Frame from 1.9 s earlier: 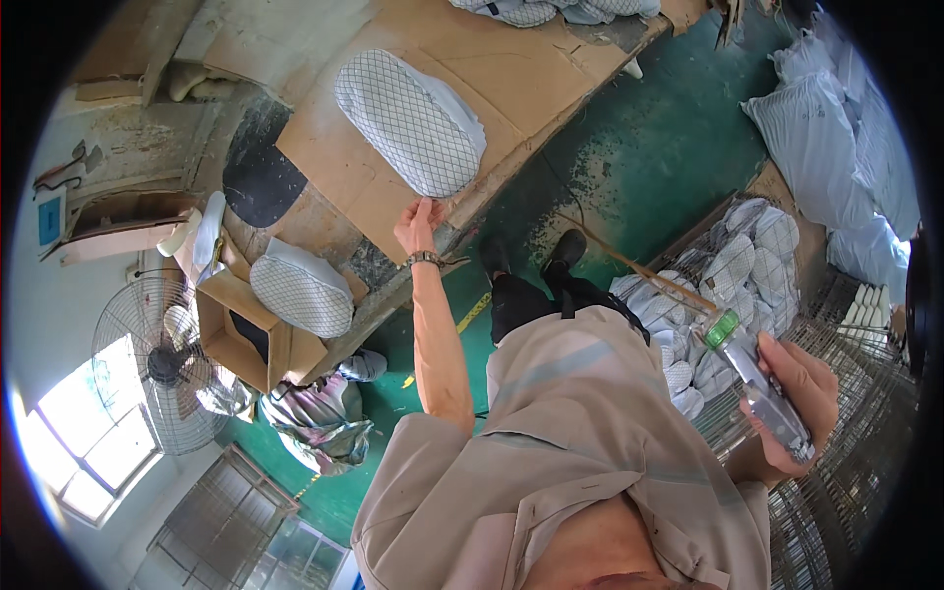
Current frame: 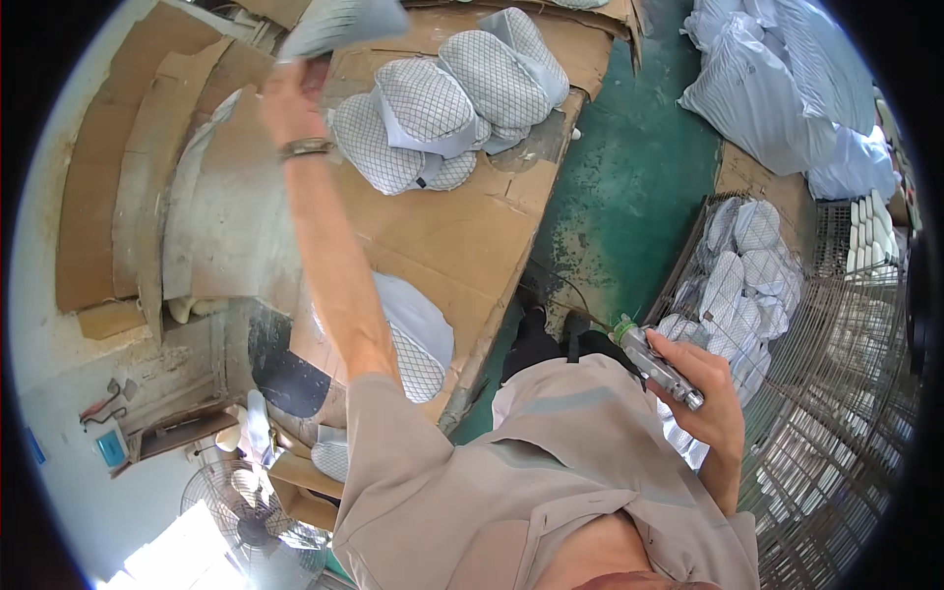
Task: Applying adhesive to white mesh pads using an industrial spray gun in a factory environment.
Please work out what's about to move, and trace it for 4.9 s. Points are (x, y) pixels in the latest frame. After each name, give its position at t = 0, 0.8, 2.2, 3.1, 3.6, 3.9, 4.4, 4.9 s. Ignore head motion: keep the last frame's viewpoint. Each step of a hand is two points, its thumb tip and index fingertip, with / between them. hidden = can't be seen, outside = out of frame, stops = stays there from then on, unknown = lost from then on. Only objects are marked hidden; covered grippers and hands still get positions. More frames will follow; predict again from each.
metal spray gun with green collar: (658, 366) (641, 413) (431, 542) (427, 557) (494, 547) (544, 542) (657, 504) (722, 460)
white mesh pad: (409, 336) (387, 323) (394, 309) stops
left hand: (293, 64)/(298, 61) (402, 338)/(397, 344) (441, 298)/(386, 300) (480, 352)/(429, 336) (474, 390)/(470, 381) (491, 404)/(492, 404) (517, 420)/(521, 421) (501, 404)/(504, 399)
right hand: (661, 391)/(653, 332) (646, 426)/(629, 393) (448, 559)/(409, 512) (427, 577)/(425, 523) (487, 566)/(496, 514) (545, 562)/(542, 513) (660, 519)/(657, 473) (722, 474)/(722, 424)

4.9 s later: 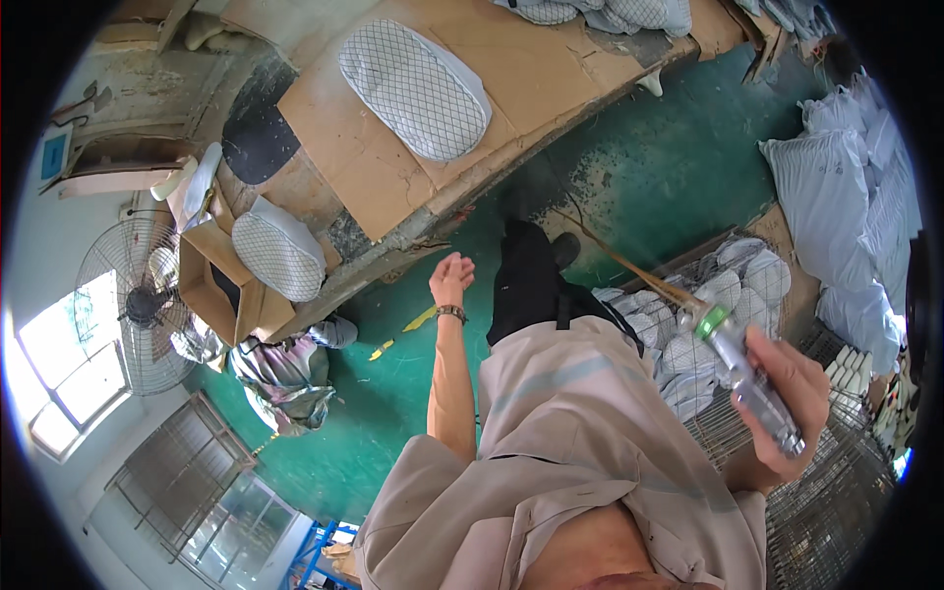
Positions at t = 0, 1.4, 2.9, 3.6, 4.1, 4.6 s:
metal spray gun with green collar: (749, 379) (803, 257) (691, 207) (414, 101) (407, 186) (484, 264)
left hand: (457, 256)/(462, 255) (413, 164)/(416, 167) unknown
right hand: (742, 401)/(765, 326) (795, 311)/(797, 214) (709, 271)/(675, 155) (403, 173)/(431, 37) (399, 229)/(446, 78) (452, 347)/(495, 209)

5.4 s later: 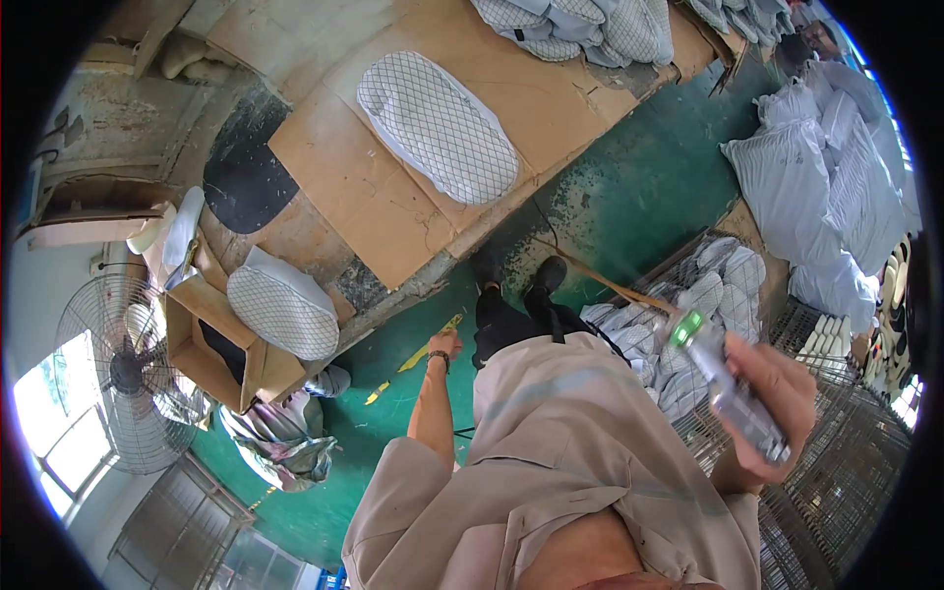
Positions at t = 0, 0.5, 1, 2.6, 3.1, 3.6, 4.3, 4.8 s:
metal spray gun with green collar: (729, 383) (745, 396) (767, 386) (790, 251) (780, 245) (748, 250) (717, 272) (678, 253)
white mesh pad: (438, 127) (438, 127) (438, 127) outside outside outside stops
left hand: (455, 328)/(457, 336) (464, 305)/(466, 310) (463, 257)/(466, 251) outside outside (447, 133)/(391, 116) (510, 152)/(454, 125) unknown
right hand: (712, 425)/(730, 342) (739, 423)/(750, 354) (763, 414)/(769, 354) (784, 273)/(797, 217) (770, 268)/(785, 219) (746, 271)/(748, 221) (715, 305)/(717, 218) (668, 310)/(674, 168)

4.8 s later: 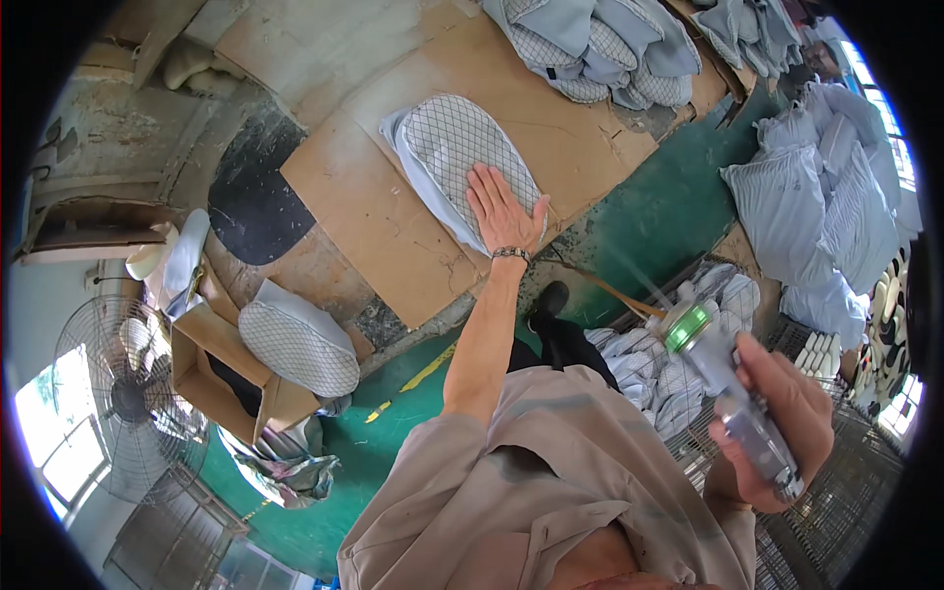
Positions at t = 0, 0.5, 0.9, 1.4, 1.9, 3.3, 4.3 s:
metal spray gun with green collar: (732, 398) (745, 384) (712, 296) (663, 189) (697, 353) (741, 430) (774, 407)
right hand: (716, 434)/(742, 331) (725, 419)/(750, 332) (700, 324)/(708, 262) (667, 220)/(649, 154) (686, 394)/(704, 305) (738, 461)/(744, 396) (777, 435)/(773, 383)

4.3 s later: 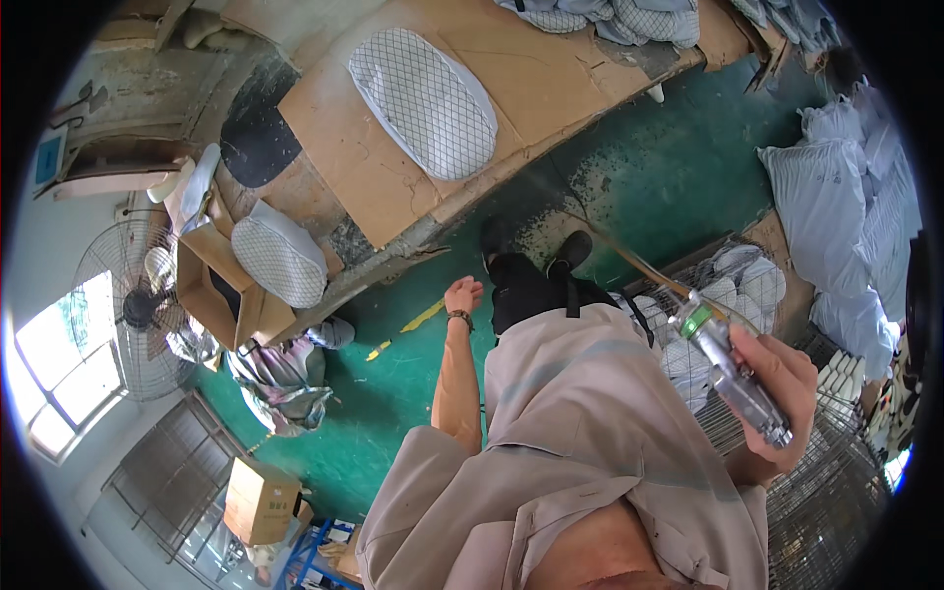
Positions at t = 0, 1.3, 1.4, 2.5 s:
metal spray gun with green collar: (733, 372) (790, 299) (789, 301) (770, 251)
white mesh pad: (423, 103) (423, 103) (423, 103) (403, 27)
left hand: (470, 275)/(473, 277) (429, 180)/(432, 185) (429, 179)/(433, 184) outside
right hand: (732, 418)/(737, 333) (793, 321)/(786, 248) (785, 323)/(781, 249) (764, 282)/(773, 208)

